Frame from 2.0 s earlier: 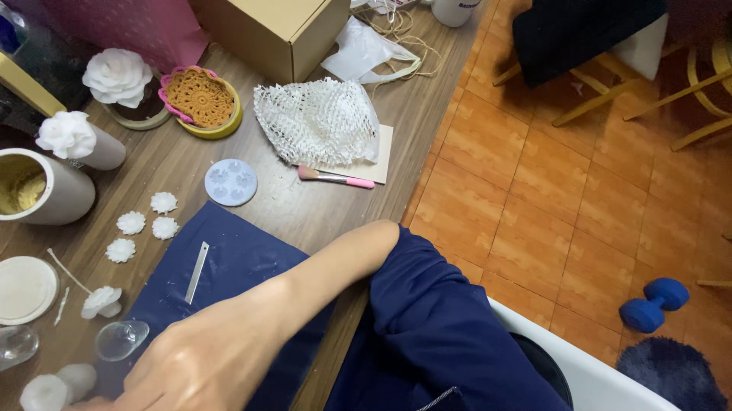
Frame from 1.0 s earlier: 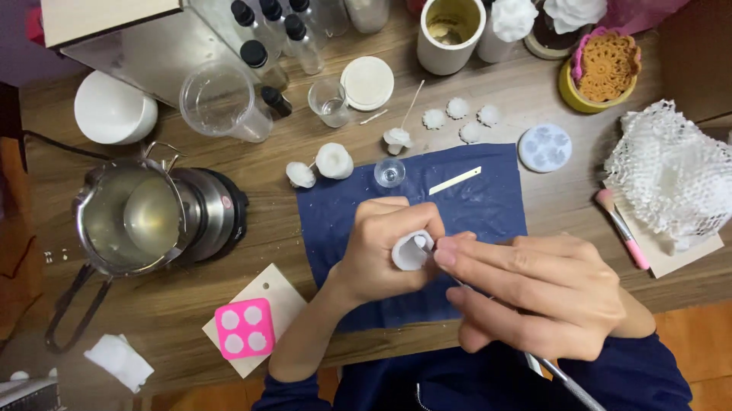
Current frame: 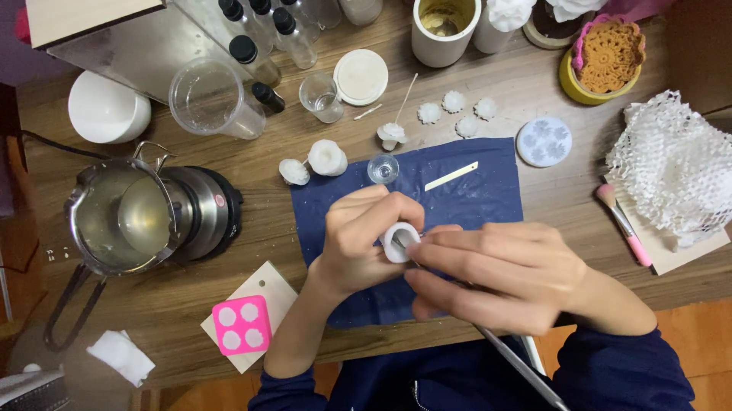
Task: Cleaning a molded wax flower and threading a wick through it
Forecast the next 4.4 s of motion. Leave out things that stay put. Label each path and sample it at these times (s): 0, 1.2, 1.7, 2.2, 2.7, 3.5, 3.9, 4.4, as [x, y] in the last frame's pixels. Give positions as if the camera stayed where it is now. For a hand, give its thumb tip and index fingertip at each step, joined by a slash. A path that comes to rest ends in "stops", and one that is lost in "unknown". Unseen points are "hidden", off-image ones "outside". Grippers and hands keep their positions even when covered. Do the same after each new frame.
small white silicone mold with wax flower: [400, 242] [403, 219] [402, 233] [400, 232] [395, 234] [391, 241] [394, 251] [372, 234]
long metal scraping tool: [489, 337] [494, 346] [490, 339] [479, 334] [505, 349] [495, 337] [489, 337] [541, 299]
left hand: [440, 231]/[415, 232] [446, 215]/[421, 210] [446, 204]/[409, 227] [450, 210]/[428, 214] [450, 211]/[402, 231] [455, 207]/[416, 213] [446, 209]/[405, 236] [432, 217]/[414, 224]
right hand: [410, 304]/[410, 276] [430, 318]/[429, 291] [418, 305]/[428, 269] [409, 302]/[412, 266] [432, 322]/[428, 288] [416, 313]/[415, 276] [412, 307]/[414, 273] [513, 332]/[498, 282]

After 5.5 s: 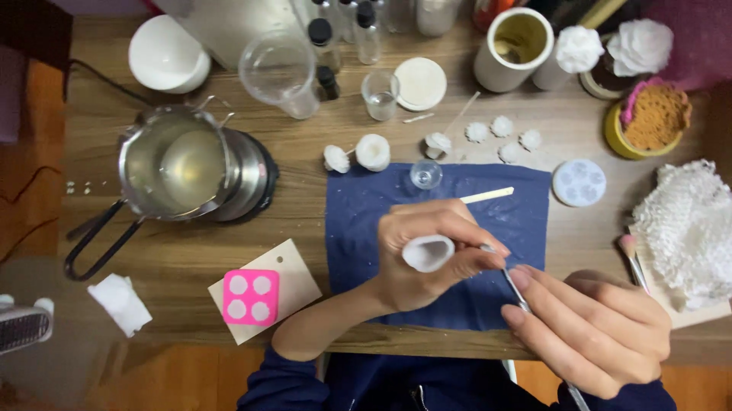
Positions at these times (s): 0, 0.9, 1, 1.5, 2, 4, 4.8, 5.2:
small white silicone mold with wax flower: [427, 252] [395, 269] [393, 251] [391, 263] [341, 286] [69, 332] [147, 304] [157, 301]
long metal scraping tool: [541, 337] [512, 352] [522, 352] [485, 211] [450, 173] hidden [369, 129] [371, 140]
tiny clear plastic cup: [426, 175] [426, 175] [426, 175] [426, 175] [425, 176] [334, 209] stops
steel melting pot with black handle: [176, 162] [176, 162] [176, 162] [176, 162] [176, 162] [214, 175] [276, 168] [283, 169]
left hand: [505, 262]/[496, 253] [437, 253]/[436, 258] [424, 238]/[419, 243] [423, 257]/[413, 261] [381, 266]/[346, 289] [111, 289]/[95, 317] [182, 269]/[166, 297] [192, 266]/[177, 294]
right hand: [526, 311]/[515, 303] [473, 319]/[463, 304] [479, 312]/[467, 306] [443, 222]/[464, 209] [418, 194]/[441, 182] unknown

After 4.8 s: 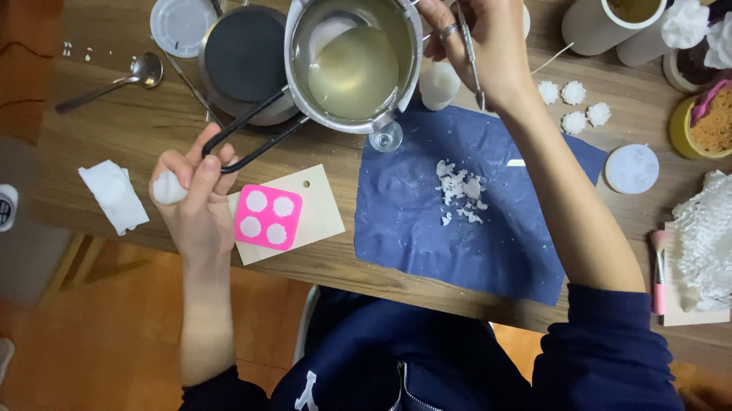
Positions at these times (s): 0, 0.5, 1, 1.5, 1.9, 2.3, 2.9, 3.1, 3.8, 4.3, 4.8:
long metal scraping tool: [468, 40] [467, 53] [468, 57] [465, 57] [464, 59] [465, 58] [463, 59] [462, 60] [463, 62] [465, 61] [470, 55]
right hand: outside/[430, 19] [425, 10]/[432, 30] [431, 11]/[428, 18] [428, 12]/[438, 37] [429, 10]/[437, 32] [432, 9]/[440, 36] [436, 6]/[436, 31] [435, 7]/[435, 34] [433, 13]/[436, 34] stops

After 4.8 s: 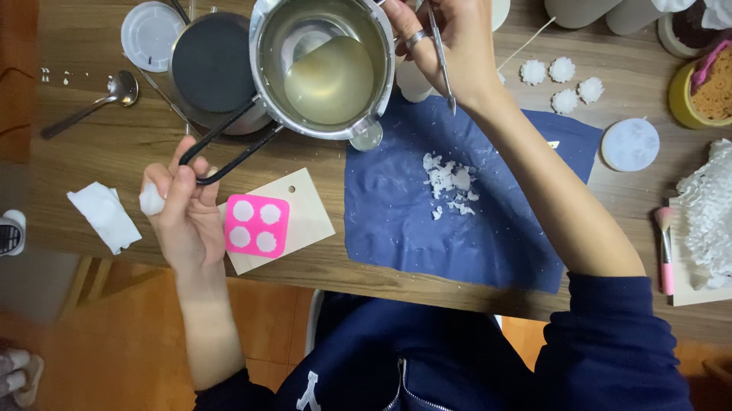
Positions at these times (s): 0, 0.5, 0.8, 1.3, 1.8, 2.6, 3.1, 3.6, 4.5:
small white silicone mold with wax flower: [151, 199] [135, 197] [79, 215] [76, 207] [88, 210] [477, 212] [564, 163] [529, 157] [600, 99]
long metal scraping tool: [438, 46] [405, 18] [320, 33] [311, 31] [443, 80] [532, 208] [624, 214] stops
steel melting pot with black handle: [323, 66] [268, 50] [196, 56] [181, 43] [184, 50] stops
left hand: [187, 169]/[172, 196] [115, 170]/[123, 141] [49, 189]/[61, 155] [41, 179]/[59, 151] [38, 193]/[59, 161] [535, 205]/[489, 205] [575, 151]/[555, 153] [531, 149]/[513, 145] [597, 82]/[617, 61]
right hand: [389, 4]/[402, 22] outside/[364, 15] [269, 4]/[293, 9] outside/[272, 6] [420, 94]/[400, 64] [553, 195]/[528, 178] [604, 186]/[627, 163] [584, 142]/[577, 127] [614, 140]/[643, 108]

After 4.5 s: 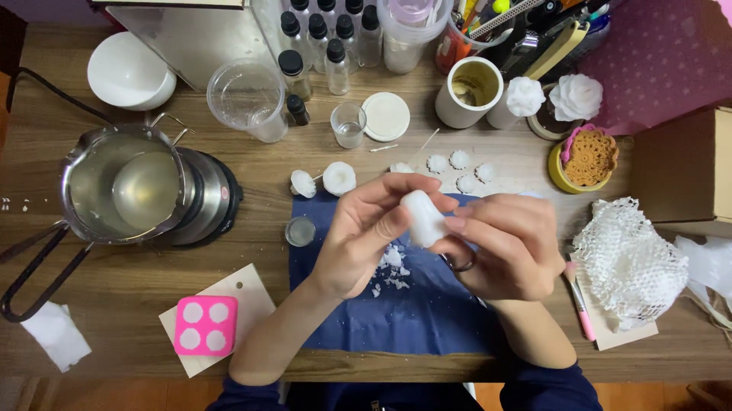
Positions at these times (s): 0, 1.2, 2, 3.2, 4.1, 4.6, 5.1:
small white silicone mold with wax flower: [423, 218] [422, 214] [420, 209] [421, 202] [418, 193] [418, 198] [418, 188]
left hand: [408, 213]/[434, 188] [416, 208]/[431, 174] [404, 209]/[408, 160] [438, 233]/[402, 224] [430, 215]/[400, 219] [432, 218]/[403, 222] [435, 208]/[403, 216]
right hand: [439, 246]/[454, 221] [441, 234]/[437, 218] [429, 220]/[441, 201] [432, 218]/[442, 204] [421, 207]/[434, 190] [438, 196]/[437, 200] [429, 196]/[434, 180]

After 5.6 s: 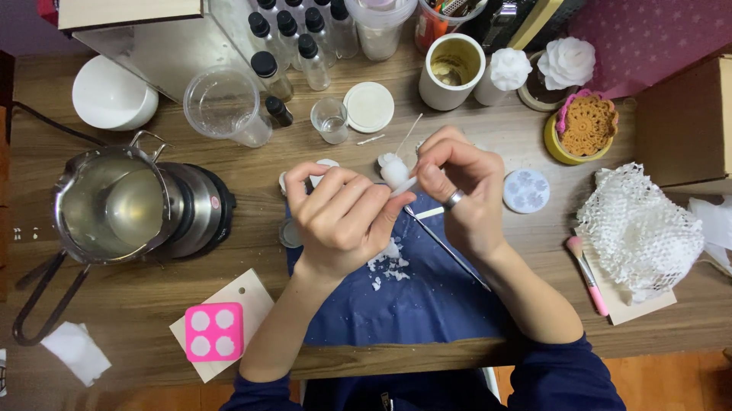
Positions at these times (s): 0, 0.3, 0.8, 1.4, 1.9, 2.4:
small white silicone mold with wax flower: [397, 177] [393, 178] [393, 174] [402, 183] [403, 183] [395, 197]
left hand: [409, 190]/[381, 207] [394, 192]/[376, 206] [407, 202]/[378, 190] [389, 182]/[380, 200] [387, 186]/[382, 206] [383, 183]/[367, 206]
right hand: [418, 163]/[415, 177] [426, 166]/[413, 150] [396, 186]/[410, 174] [428, 159]/[417, 169] [418, 182]/[420, 179] [402, 190]/[402, 183]

